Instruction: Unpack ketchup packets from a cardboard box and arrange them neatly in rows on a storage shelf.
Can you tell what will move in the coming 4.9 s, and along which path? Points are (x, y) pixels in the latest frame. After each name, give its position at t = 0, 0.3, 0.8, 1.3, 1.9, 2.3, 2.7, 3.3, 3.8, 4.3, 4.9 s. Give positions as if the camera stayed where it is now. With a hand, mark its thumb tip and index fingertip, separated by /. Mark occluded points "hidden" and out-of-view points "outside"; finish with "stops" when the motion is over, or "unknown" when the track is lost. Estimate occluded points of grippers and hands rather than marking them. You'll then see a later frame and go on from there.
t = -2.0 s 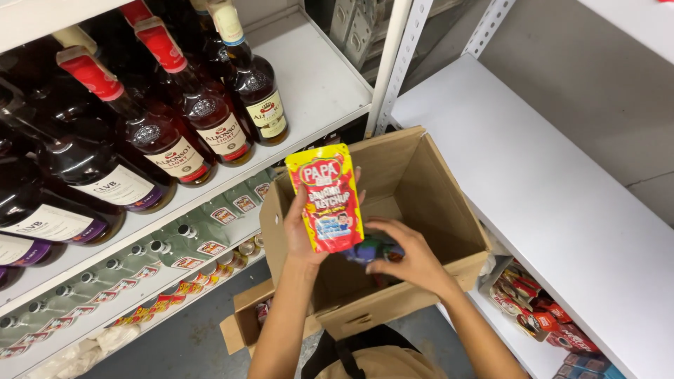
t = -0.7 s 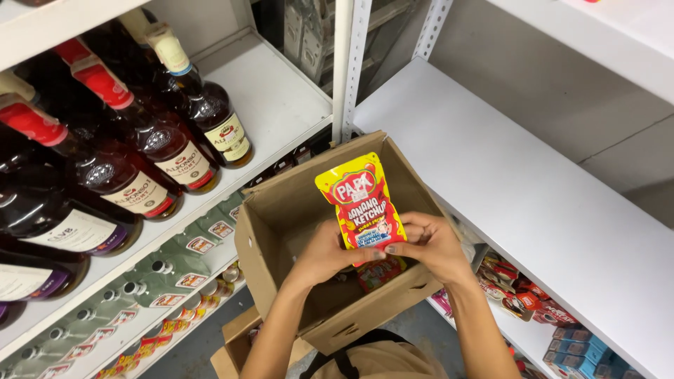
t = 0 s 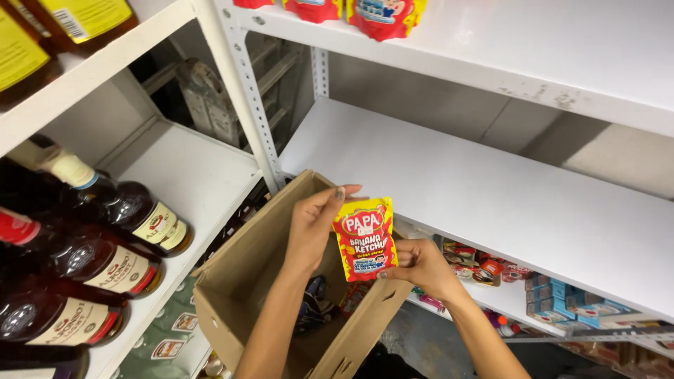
red and yellow banana ketchup pouch: (364, 240) (382, 235) (472, 124) outside outside outside outside outside outside hidden hidden
purple, green and black patterned cloth: (314, 303) (314, 303) (314, 303) (314, 303) (314, 303) (314, 303) (314, 303) (314, 303) (314, 303) (318, 297) (325, 295)
left hand: (343, 192)/(359, 187) (398, 187)/(402, 158) (522, 56)/outside (506, 5)/outside (497, 17)/(486, 1) (502, 17)/outside (501, 14)/outside (503, 22)/(482, 9) (358, 173)/(354, 178) (310, 302)/(288, 288) (320, 299)/(319, 290)
right hand: (383, 274)/(376, 257) (395, 270)/(389, 251) (527, 96)/(509, 96) outside outside (509, 5)/outside (509, 4)/outside (510, 17)/(522, 8) (368, 171)/(375, 161) (326, 261)/(320, 247) (323, 286)/(300, 270)

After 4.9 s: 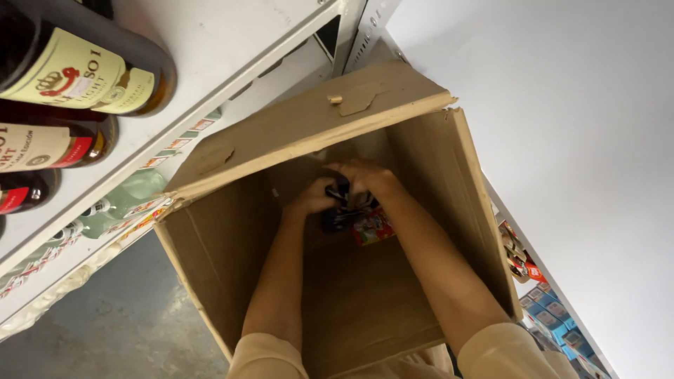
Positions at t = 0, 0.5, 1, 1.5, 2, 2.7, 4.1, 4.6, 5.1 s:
red and yellow banana ketchup pouch: (372, 225) (372, 225) (382, 202) (374, 193) (369, 191) (335, 289) (396, 244) (324, 308) (321, 291)
purple, green and black patterned cloth: (345, 203) (362, 186) (359, 166) (351, 164) (542, 240) (357, 328) (477, 325) outside (322, 372)
left hand: (337, 204)/(340, 192) (369, 180)/(370, 172) (388, 195)/(388, 181) (386, 184)/(391, 167) (367, 167)/(394, 171) (302, 230)/(346, 207) outside/(239, 263) (259, 257)/(337, 249) (280, 293)/(344, 228)
right hand: (352, 206)/(330, 167) (362, 164)/(359, 158) (391, 164)/(382, 156) (400, 176)/(388, 144) (495, 242)/(575, 169) (363, 344)/(307, 331) (408, 333)/(465, 271) outside outside

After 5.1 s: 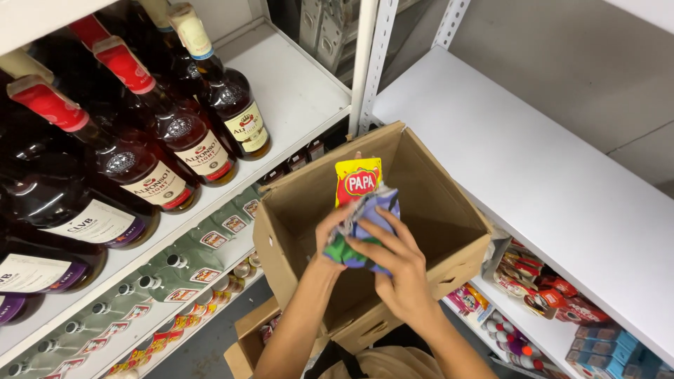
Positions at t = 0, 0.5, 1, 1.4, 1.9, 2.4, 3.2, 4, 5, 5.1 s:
red and yellow banana ketchup pouch: (358, 192) (323, 196) (351, 205) (357, 219) (368, 220) (383, 221) (427, 211) outside outside outside
purple, green and black patterned cloth: (363, 232) (379, 252) (370, 277) stops
left hand: (339, 194)/(365, 173) (301, 184)/(308, 141) (364, 219)/(374, 206) (387, 262)/(391, 228) (392, 261)/(395, 238) (402, 266)/(402, 230) (415, 176)/(420, 176) outside outside outside
right hand: (385, 269)/(352, 239) (395, 269)/(374, 244) (405, 200)/(401, 224) (405, 214)/(398, 213) (411, 219)/(410, 221) (412, 245)/(404, 229) (430, 236)/(422, 225) outside outside outside

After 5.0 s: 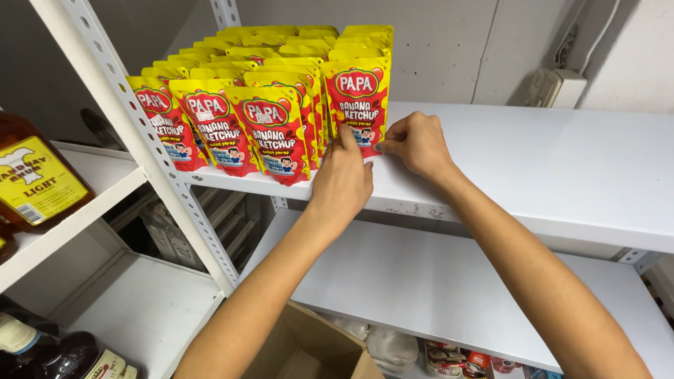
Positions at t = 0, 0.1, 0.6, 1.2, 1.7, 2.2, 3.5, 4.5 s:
red and yellow banana ketchup pouch: (357, 107) (358, 108) (361, 104) (361, 101) (364, 103) (350, 134) hidden hidden
left hand: (369, 164)/(340, 126) (370, 164)/(341, 126) (372, 165)/(344, 135) (376, 161)/(345, 136) (374, 162)/(346, 140) (312, 296)/(323, 281) outside outside
right hand: (381, 149)/(390, 145) (382, 148)/(390, 143) (385, 142)/(388, 136) (387, 148)/(392, 141) (390, 149)/(395, 140) (302, 263)/(301, 260) outside/(315, 375) outside

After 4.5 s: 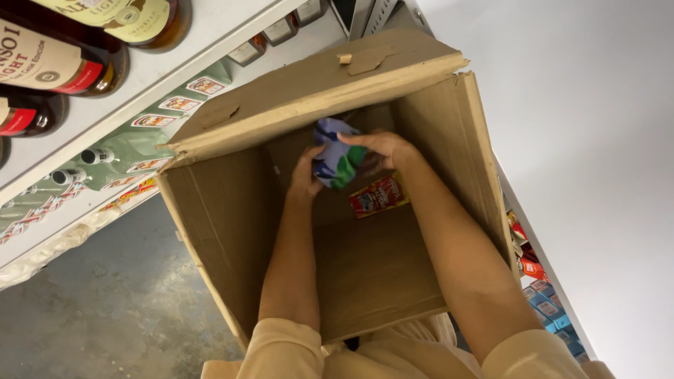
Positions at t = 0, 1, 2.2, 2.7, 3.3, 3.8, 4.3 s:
red and yellow banana ketchup pouch: (379, 196) (369, 219) (393, 140) (351, 124) (379, 123) (323, 178) (339, 161)
purple, green and black patterned cloth: (339, 154) (375, 168) (394, 213) (402, 252) (431, 222) (502, 214) (331, 291)
left hand: (321, 144)/(325, 142) (371, 221)/(360, 207) (294, 113)/(381, 129) (314, 88)/(389, 71) (380, 200)/(277, 80) (275, 141)/(346, 111) (288, 140)/(350, 97)
right hand: (342, 134)/(352, 139) (368, 152)/(338, 134) (368, 249)/(346, 215) (394, 285)/(375, 251) (396, 203)/(420, 148) (458, 202)/(515, 172) (329, 292)/(311, 270)

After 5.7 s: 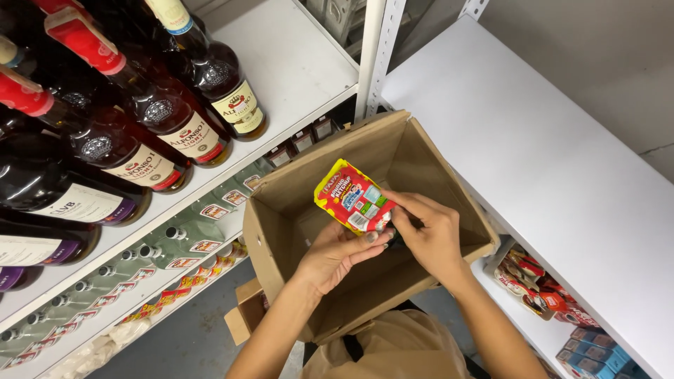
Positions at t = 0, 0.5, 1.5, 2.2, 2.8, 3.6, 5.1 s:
red and yellow banana ketchup pouch: (354, 199) (358, 202) (367, 201) (362, 210) (406, 199) (482, 199) outside
left hand: (368, 233)/(370, 211) (370, 247)/(374, 223) (377, 252)/(381, 220) (352, 223)/(362, 221) (375, 210)/(362, 175) (469, 202)/(477, 173) outside
right hand: (397, 206)/(387, 190) (399, 215)/(397, 194) (384, 238)/(396, 198) (416, 225)/(415, 213) (389, 236)/(401, 207) (523, 193)/(494, 195) outside

